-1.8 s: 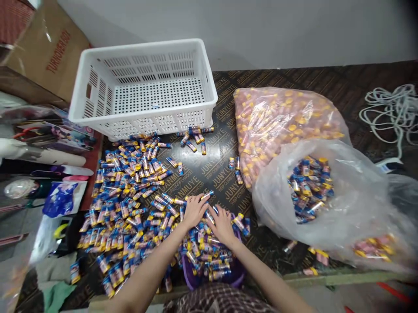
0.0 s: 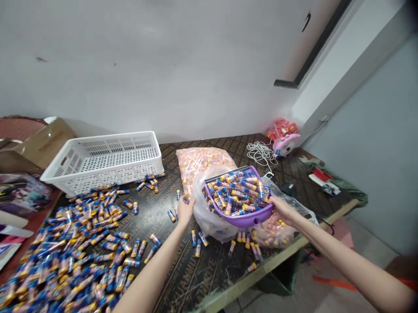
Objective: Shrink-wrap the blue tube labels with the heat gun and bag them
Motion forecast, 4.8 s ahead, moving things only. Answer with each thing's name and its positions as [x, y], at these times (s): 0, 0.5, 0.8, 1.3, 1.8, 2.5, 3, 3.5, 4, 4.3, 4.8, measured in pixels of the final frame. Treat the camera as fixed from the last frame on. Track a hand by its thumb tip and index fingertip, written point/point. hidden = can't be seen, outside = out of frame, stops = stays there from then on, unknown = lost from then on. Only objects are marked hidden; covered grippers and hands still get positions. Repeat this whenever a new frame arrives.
purple dustpan: [239, 200] [241, 182] [230, 178] [235, 161] [151, 281] [175, 301] [177, 306] outside [176, 289] [181, 285] [181, 286]
clear plastic bag of blue tubes: [219, 209] [221, 207] [223, 206] [220, 209] [219, 201] [218, 203] [220, 204] [220, 204] [220, 204] [222, 200] [235, 203]
bunch of blue tubes with yellow caps: [238, 193] [233, 182] [226, 183] [217, 191] hidden hidden hidden hidden hidden hidden hidden
right hand: [266, 204]/[260, 204] [248, 168]/[248, 167] [230, 164]/[227, 157] [243, 143]/[236, 135] [198, 242]/[191, 229] [222, 174]/[222, 177] [203, 250]/[203, 246] [192, 250]/[194, 242] [172, 250]/[165, 247] [189, 226]/[186, 227] [212, 209]/[211, 211]

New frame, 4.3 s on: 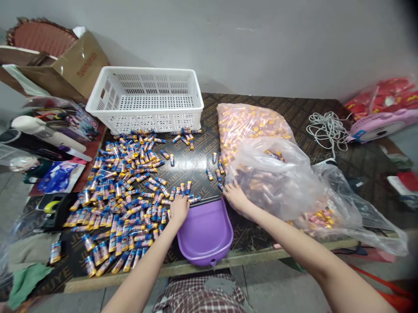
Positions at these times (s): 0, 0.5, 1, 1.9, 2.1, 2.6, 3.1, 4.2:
clear plastic bag of blue tubes: [268, 178] [278, 183] [275, 186] [271, 185] stops
bunch of blue tubes with yellow caps: hidden hidden hidden [175, 197] [175, 197] [181, 194] [194, 206] hidden
left hand: [189, 202]/[188, 202] [233, 202]/[229, 188] [235, 205]/[235, 203] [186, 226]/[191, 209] [178, 225]/[187, 209] [170, 183]/[161, 176] [196, 209]/[199, 197] [160, 143]/[156, 138]
right hand: [228, 195]/[223, 194] [257, 186]/[255, 187] [258, 186]/[257, 186] [208, 170]/[209, 161] [209, 159]/[211, 153] [193, 187]/[194, 178] [199, 170]/[195, 169] [182, 141]/[182, 137]

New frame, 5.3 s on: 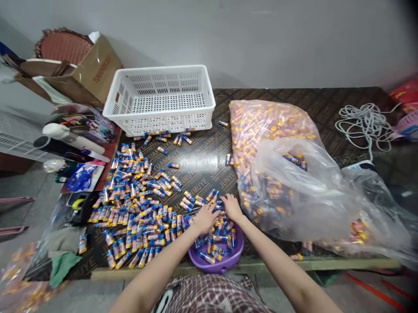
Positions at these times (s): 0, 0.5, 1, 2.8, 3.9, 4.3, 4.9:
purple dustpan: [216, 242] [214, 235] [210, 234] [331, 165] [243, 222] [230, 238] [197, 221]
clear plastic bag of blue tubes: [291, 190] [291, 190] [291, 190] [280, 198] stops
bunch of blue tubes with yellow caps: hidden hidden hidden hidden [150, 238] [150, 234] [168, 211]
left hand: [219, 218]/[221, 211] [222, 214]/[220, 211] [232, 233]/[231, 223] [283, 132]/[274, 142] [123, 244]/[103, 242] [137, 233]/[124, 223] [155, 210]/[148, 201]
right hand: [227, 203]/[221, 198] [238, 242]/[240, 226] [238, 252]/[238, 238] outside/[413, 146] [256, 226]/[249, 206] [238, 229]/[236, 217] [207, 210]/[206, 197]

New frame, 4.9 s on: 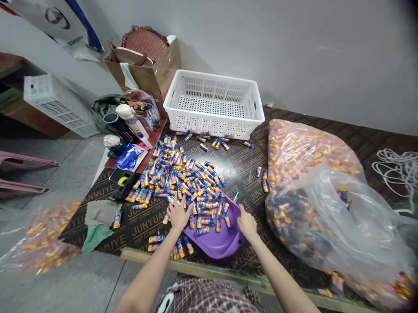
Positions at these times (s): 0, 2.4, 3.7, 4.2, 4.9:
purple dustpan: [214, 226] outside [228, 254] [213, 235] [216, 234]
right hand: [242, 218]/[240, 205] outside [261, 265]/[260, 245] [243, 238]/[249, 229] [253, 167]/[259, 165]

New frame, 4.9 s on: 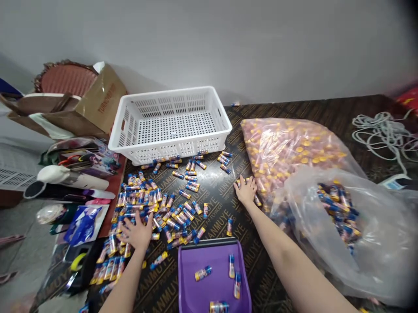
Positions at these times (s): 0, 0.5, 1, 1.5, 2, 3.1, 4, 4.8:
purple dustpan: [213, 278] [213, 278] [213, 278] [213, 278] [213, 278] [213, 297] outside outside
bunch of blue tubes with yellow caps: [153, 224] [187, 229] [212, 310] [212, 299] [212, 299] [216, 304] outside [369, 242]
left hand: [150, 216]/[137, 212] [179, 220]/[172, 211] [221, 276]/[220, 257] [116, 266]/[99, 269] [161, 237]/[152, 230] [223, 286]/[221, 264] outside/[163, 306] outside/[205, 300]
right hand: [236, 183]/[243, 177] [211, 221]/[213, 212] [241, 217]/[245, 209] [244, 218]/[245, 208] [229, 209]/[232, 202] [242, 311]/[247, 280] outside outside

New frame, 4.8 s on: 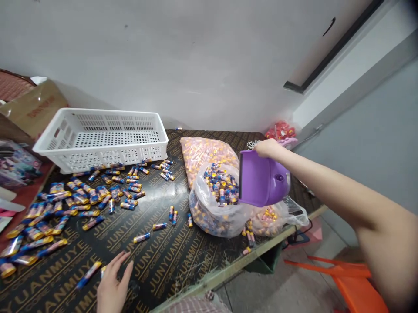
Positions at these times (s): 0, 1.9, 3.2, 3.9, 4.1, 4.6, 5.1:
purple dustpan: [263, 178] [180, 223] [165, 262] [160, 268] [161, 269] [140, 252] [138, 229]
clear plastic bag of blue tubes: [219, 200] [220, 204] [231, 200] stops
left hand: [132, 264]/[130, 255] [199, 172]/[195, 177] [152, 219]/[145, 219] [126, 244]/[123, 239] [151, 257]/[149, 246] [80, 219]/[73, 214] [84, 189]/[75, 183]

